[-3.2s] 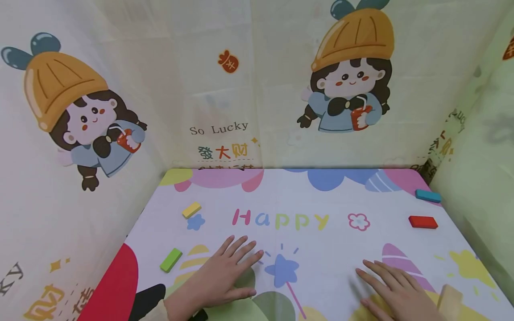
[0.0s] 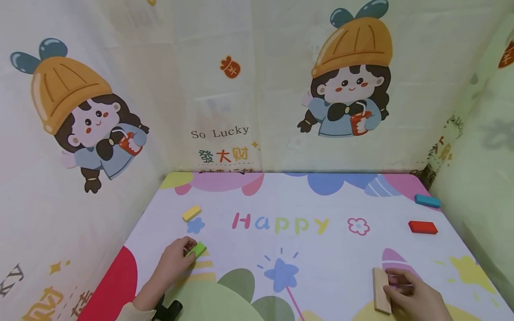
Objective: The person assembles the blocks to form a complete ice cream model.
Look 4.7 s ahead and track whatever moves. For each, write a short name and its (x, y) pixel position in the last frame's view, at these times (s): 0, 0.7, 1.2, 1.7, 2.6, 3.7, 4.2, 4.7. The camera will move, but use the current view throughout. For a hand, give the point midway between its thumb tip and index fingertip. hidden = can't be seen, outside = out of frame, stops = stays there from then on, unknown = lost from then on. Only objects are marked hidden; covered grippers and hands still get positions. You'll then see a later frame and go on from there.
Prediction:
green block: (197, 251) (219, 244) (241, 238) (255, 236) (283, 234) (302, 242) (305, 249) (305, 250)
long plain wooden block: (381, 290) (355, 286) (340, 286) (329, 285) (315, 283) (303, 274) stops
left hand: (191, 253) (215, 246) (238, 240) (254, 236) (282, 235) (303, 241) (305, 248) (305, 252)
right hand: (385, 282) (358, 278) (344, 277) (333, 277) (322, 284) (311, 275) stops

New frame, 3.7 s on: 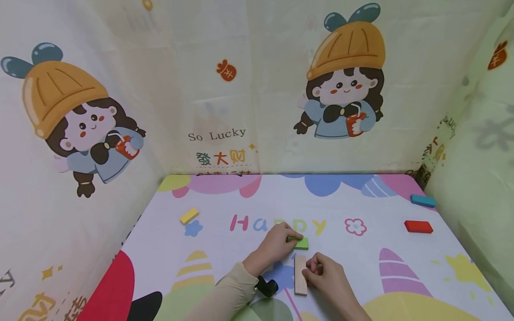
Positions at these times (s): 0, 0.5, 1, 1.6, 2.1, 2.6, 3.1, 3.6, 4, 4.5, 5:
red block: (418, 226) (418, 226) (418, 226) (418, 226) (418, 226) (418, 226) (412, 225) (395, 224) (381, 224) (362, 223) (344, 224)
left hand: (301, 243) (303, 249) (303, 253) (302, 285) stops
right hand: (309, 276) (309, 275) (310, 274) (379, 263) (440, 243) (445, 234) (431, 226) (412, 225) (398, 225) (376, 224) (357, 227)

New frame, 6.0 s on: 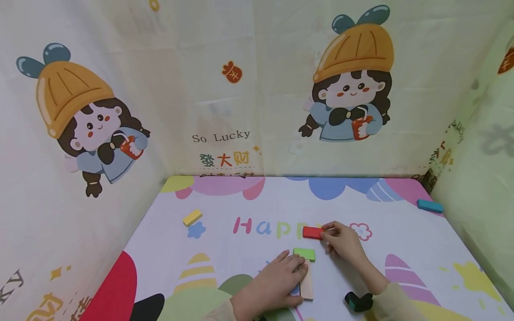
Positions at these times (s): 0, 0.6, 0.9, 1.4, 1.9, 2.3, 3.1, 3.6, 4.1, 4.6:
red block: (313, 233) (304, 238) (302, 240) stops
right hand: (323, 235) (313, 240) (313, 243) (312, 246) (312, 247) (316, 244) (379, 229) (414, 223) (428, 215) (436, 208)

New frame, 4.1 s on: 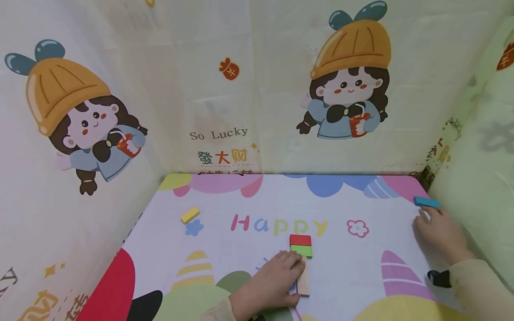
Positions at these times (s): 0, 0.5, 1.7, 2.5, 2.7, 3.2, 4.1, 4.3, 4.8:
blue block: (426, 202) (424, 202) (409, 211) (384, 214) (377, 214) (359, 217) (326, 220) (321, 221) (307, 224)
right hand: (425, 213) (433, 205) (418, 216) (398, 213) (391, 214) (373, 216) (336, 219) (330, 221) (316, 222)

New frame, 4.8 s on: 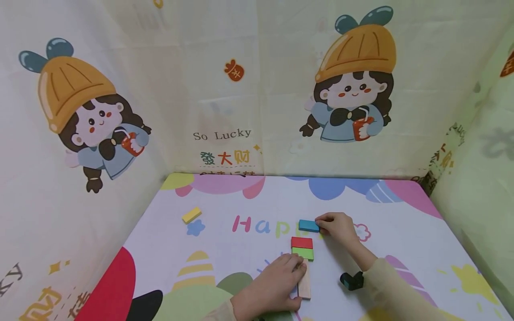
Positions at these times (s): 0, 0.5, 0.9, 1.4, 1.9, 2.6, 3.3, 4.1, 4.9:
blue block: (309, 226) (303, 229) stops
yellow block: (191, 215) (191, 215) (191, 215) (191, 215) (191, 215) (191, 215) (191, 215) (192, 214) (214, 211)
left hand: (307, 287) (307, 288) (307, 287) (307, 287) (303, 286) (252, 251) (196, 221) (181, 224) (203, 218)
right hand: (317, 224) (312, 228) (310, 232) (309, 232) (306, 255) (304, 276) stops

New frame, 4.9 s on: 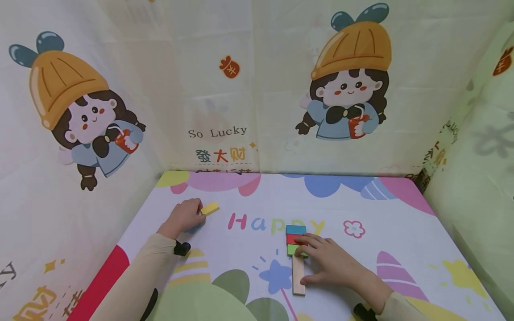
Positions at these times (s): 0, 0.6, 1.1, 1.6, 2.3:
yellow block: (210, 209) (235, 207) (259, 209) (281, 213) (296, 221)
left hand: (199, 216) (226, 214) (251, 214) (273, 216) (287, 223)

